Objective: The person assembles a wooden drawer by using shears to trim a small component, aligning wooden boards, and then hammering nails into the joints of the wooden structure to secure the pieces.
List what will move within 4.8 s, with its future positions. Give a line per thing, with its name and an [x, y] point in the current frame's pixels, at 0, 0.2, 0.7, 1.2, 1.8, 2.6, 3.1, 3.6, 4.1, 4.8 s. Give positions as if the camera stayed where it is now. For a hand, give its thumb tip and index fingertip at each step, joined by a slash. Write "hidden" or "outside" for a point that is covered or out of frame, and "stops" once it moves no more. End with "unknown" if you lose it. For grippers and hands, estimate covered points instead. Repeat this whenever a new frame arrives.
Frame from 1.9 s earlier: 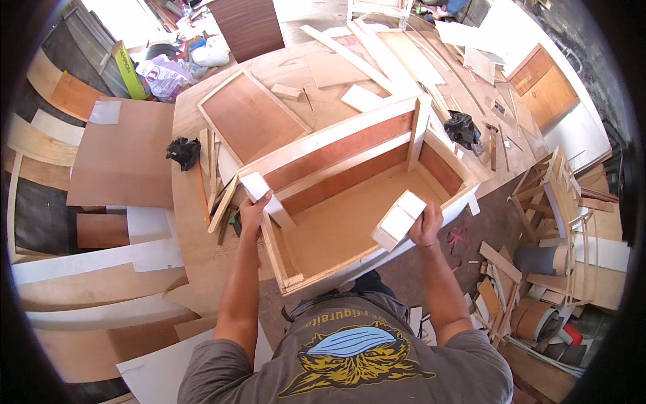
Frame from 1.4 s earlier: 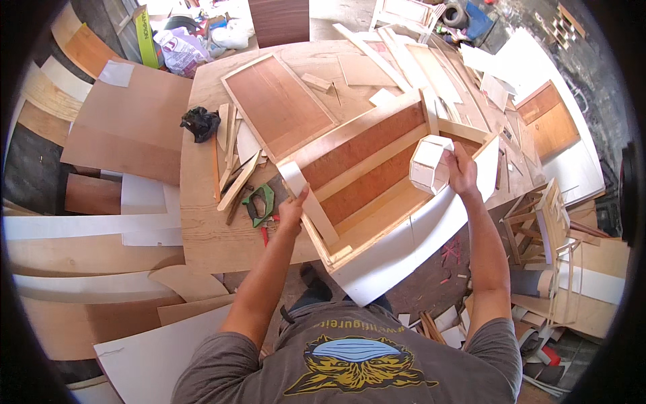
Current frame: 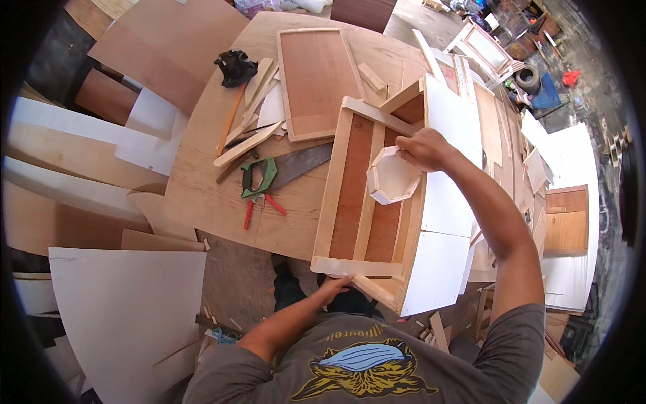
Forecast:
wooden cabinet frame with white panels: [402, 202] [402, 199] [405, 194] [403, 189] [388, 193] [391, 201] stops
small octagonal wooden box: [393, 176] [396, 176] [390, 180] [388, 190] [356, 212] [336, 219] [360, 245] [359, 248] [360, 251] [356, 247]
framed reddish plywood panel: [318, 83] [318, 83] [316, 78] [324, 62] [320, 64] stops
left hand: [347, 273]/[347, 271] [302, 275]/[304, 269] [301, 131]/[302, 144] [277, 96]/[278, 100] [307, 170]/[297, 156] [303, 219]/[310, 201] [337, 246]/[359, 224] [343, 248]/[369, 225] [340, 251]/[357, 227] [335, 243]/[370, 220]
right hand: [401, 152]/[407, 150] [403, 151]/[410, 148] [400, 157]/[406, 157] [399, 170]/[404, 168] [364, 188]/[367, 188] [351, 235]/[355, 237] [372, 262]/[380, 266] [345, 255]/[376, 260] [342, 246]/[375, 266] [337, 251]/[375, 251]

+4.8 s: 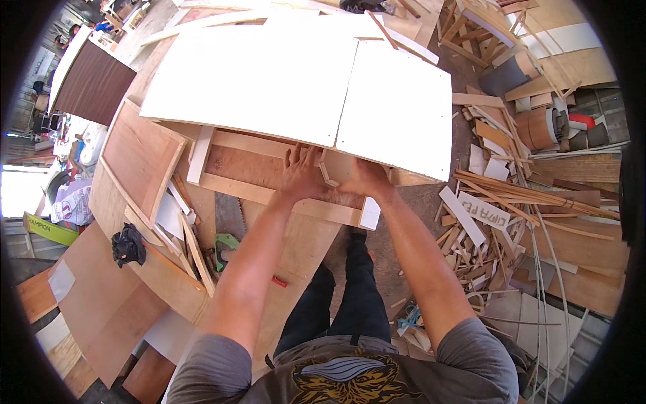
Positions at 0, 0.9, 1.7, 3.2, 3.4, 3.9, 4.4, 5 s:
left hand: [329, 190]/[314, 142] [332, 188]/[321, 138] [336, 190]/[321, 139] [171, 257]/[154, 258] [169, 251]/[149, 248] stops
right hand: [339, 190]/[353, 146] [340, 189]/[351, 147] [341, 191]/[355, 151] [171, 251]/[162, 247] [145, 253]/[138, 253] [138, 239]/[138, 237] [146, 233]/[147, 230] [147, 240]/[145, 238]

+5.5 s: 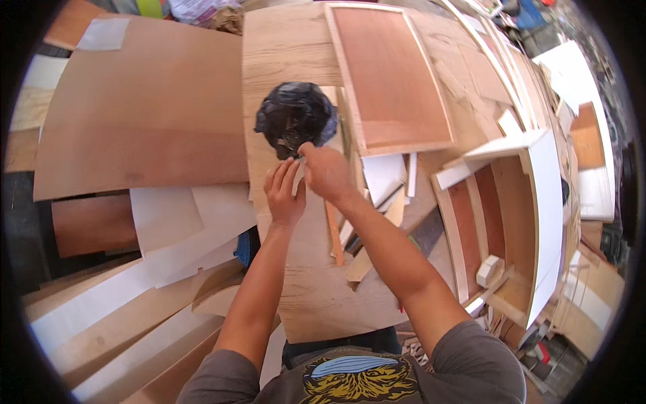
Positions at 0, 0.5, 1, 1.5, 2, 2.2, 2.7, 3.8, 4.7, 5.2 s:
small hammer with dark wooden handle: hidden hidden [364, 244] [386, 279] [456, 286] [491, 282] [485, 293] [483, 283] stops
left hand: [301, 178]/[296, 164] [336, 227]/[333, 226] [355, 249]/[351, 246] [344, 237]/[338, 235] [422, 251]/[422, 246] [469, 263]/[469, 257] [483, 267]/[486, 259] [475, 262]/[476, 260] stops
right hand: [309, 161]/[307, 155] [355, 230]/[360, 222] [349, 273]/[358, 259] [390, 296]/[390, 274] [451, 299]/[450, 297] [487, 280]/[484, 282] [477, 301]/[478, 300] [478, 291]/[477, 288] stops

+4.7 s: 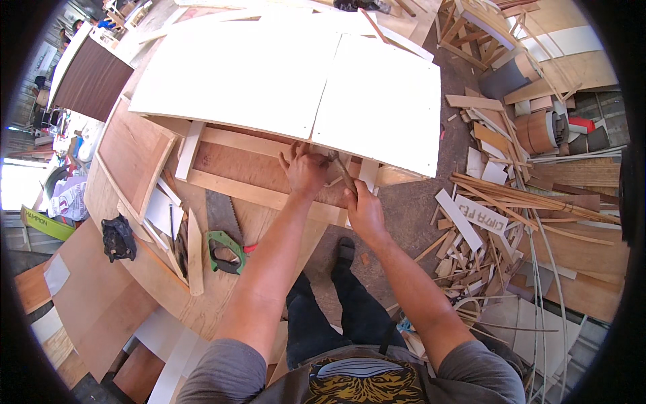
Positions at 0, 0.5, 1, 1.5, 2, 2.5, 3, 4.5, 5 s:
small hammer with dark wooden handle: [345, 174] [347, 173] [344, 173] [347, 171] [341, 175] [347, 176] [347, 173] [358, 179] [344, 171]
left hand: [326, 164]/[324, 157] [325, 163]/[324, 160] [326, 163]/[323, 159] [324, 163]/[322, 160] [324, 163]/[321, 158] [329, 196]/[306, 139] [330, 189]/[309, 141] stops

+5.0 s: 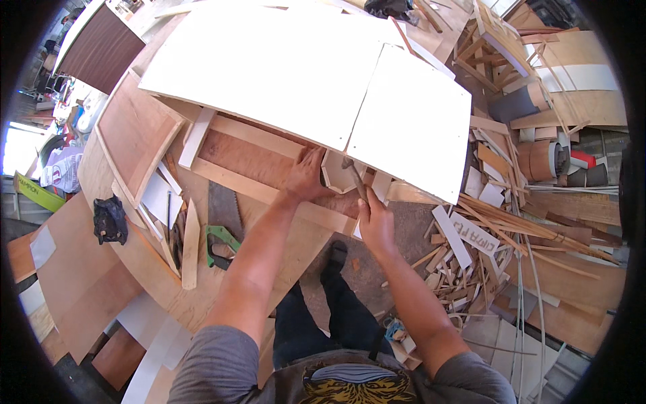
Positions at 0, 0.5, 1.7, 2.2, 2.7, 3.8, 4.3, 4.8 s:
small hammer with dark wooden handle: [357, 180] [362, 181] [321, 216] [274, 228] [269, 224] [418, 223] [472, 160] [475, 96]
left hand: [336, 192]/[322, 145] [336, 193]/[322, 146] [257, 229]/[242, 221] [190, 245]/[178, 246] [233, 247]/[219, 242] [408, 224]/[408, 214] [461, 164]/[463, 154] [465, 100]/[463, 97]
right hand: [362, 201]/[369, 186] [366, 206]/[373, 186] [331, 232]/[336, 221] [285, 243]/[290, 231] [278, 240]/[287, 233] [425, 236]/[426, 232] [475, 173]/[476, 170] [480, 105]/[480, 106]

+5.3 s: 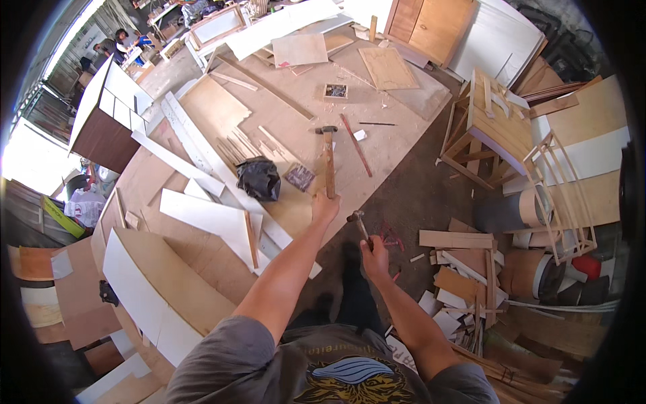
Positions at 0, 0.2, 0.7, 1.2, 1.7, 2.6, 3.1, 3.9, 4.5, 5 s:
small hammer with dark wooden handle: [362, 229] [366, 214] [370, 211] [337, 283] [293, 361] [200, 367] [196, 352] [187, 351] [181, 351] [181, 351]
large claw hammer with light wooden handle: [329, 162] [326, 153] [328, 153] [337, 252] [299, 376] [202, 388] [198, 363] [192, 357] stops
left hand: [337, 195]/[326, 190] [335, 184]/[320, 183] [325, 171]/[326, 183] [323, 283]/[331, 282] [298, 359]/[311, 354] [205, 368]/[214, 369] [201, 353]/[207, 353] [197, 348]/[186, 333] [212, 336]/[211, 313] [212, 333]/[211, 315]
right hand: [364, 241]/[368, 241] [367, 229]/[370, 228] [370, 229]/[372, 222] [336, 272]/[342, 262] [299, 367]/[301, 355] [224, 391]/[231, 388] [223, 366]/[232, 366] [219, 364]/[226, 359] stops

